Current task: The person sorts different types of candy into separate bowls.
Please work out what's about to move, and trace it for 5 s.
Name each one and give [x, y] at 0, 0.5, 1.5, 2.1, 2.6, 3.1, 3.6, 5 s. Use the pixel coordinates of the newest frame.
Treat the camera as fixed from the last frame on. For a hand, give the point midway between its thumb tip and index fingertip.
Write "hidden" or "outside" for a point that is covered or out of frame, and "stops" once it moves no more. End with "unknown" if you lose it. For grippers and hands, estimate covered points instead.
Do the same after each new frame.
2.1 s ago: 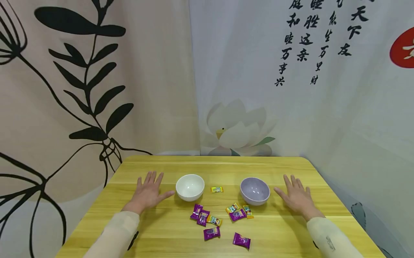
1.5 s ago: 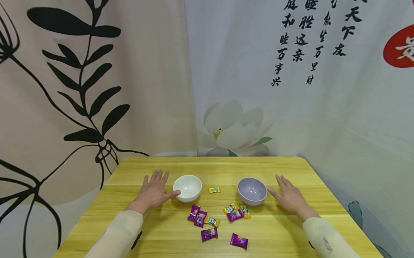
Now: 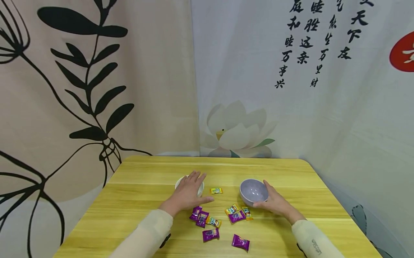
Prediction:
purple wrapped candy: [237, 216] [237, 216] [237, 216] [237, 216] [239, 215] [239, 215] [236, 214] [233, 201]

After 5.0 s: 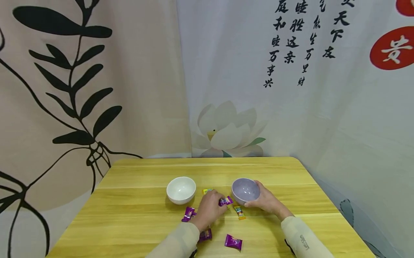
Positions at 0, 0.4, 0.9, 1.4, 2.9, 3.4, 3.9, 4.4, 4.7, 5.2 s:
purple wrapped candy: [226, 201] [231, 186] [243, 182] [247, 196] stops
purple wrapped candy: [234, 242] [234, 242] [234, 242] [234, 242] [234, 242] [234, 242] [235, 243] [235, 243] [234, 242] [232, 229]
left hand: [222, 202] [228, 188] [239, 184] [237, 182] [229, 220] [232, 237] [231, 243] [231, 243] [230, 242] [228, 230]

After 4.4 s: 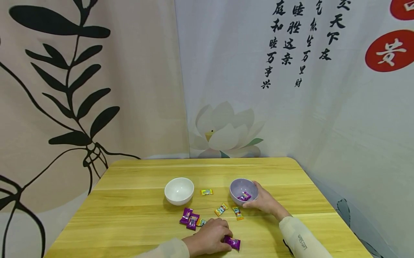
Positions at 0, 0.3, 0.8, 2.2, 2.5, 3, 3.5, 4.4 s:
purple wrapped candy: [233, 244] [232, 242] [230, 230] [232, 187] [235, 184] [240, 194] stops
left hand: [229, 244] [228, 242] [226, 230] [229, 188] [230, 186] [234, 182] [228, 183] [203, 211]

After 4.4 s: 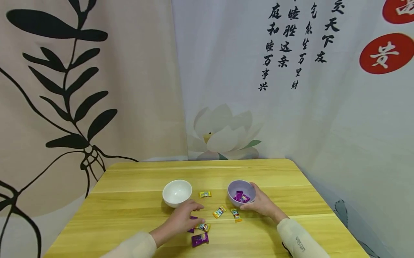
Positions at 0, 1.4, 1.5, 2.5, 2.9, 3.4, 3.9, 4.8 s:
purple wrapped candy: [200, 239] [201, 238] [201, 238] [200, 238] [200, 227] [210, 211] [225, 193] [238, 196]
left hand: [201, 213] [196, 241] [196, 242] [194, 239] [195, 228] [206, 211] [221, 195] [232, 184]

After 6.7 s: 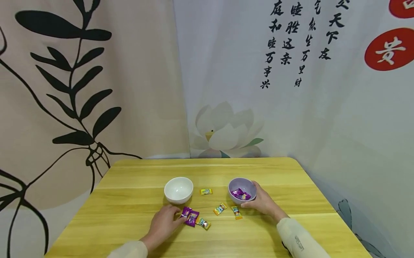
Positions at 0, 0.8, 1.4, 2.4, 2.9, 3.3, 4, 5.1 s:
purple wrapped candy: [185, 213] [186, 213] [189, 216] [191, 213] [190, 213] [194, 211] [213, 194] [244, 193]
left hand: [180, 216] [182, 216] [182, 220] [186, 217] [184, 217] [188, 215] [207, 196] [232, 180]

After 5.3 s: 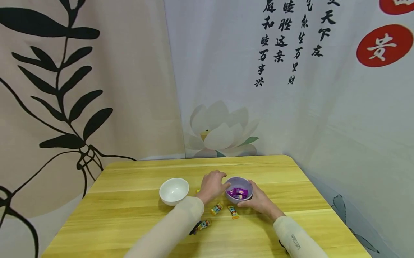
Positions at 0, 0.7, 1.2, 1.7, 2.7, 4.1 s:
purple wrapped candy: [193, 226] [193, 226] [193, 226] [193, 226] [193, 222] [199, 210]
left hand: [225, 180] [216, 186] [205, 197] [195, 212] [188, 226] [195, 212]

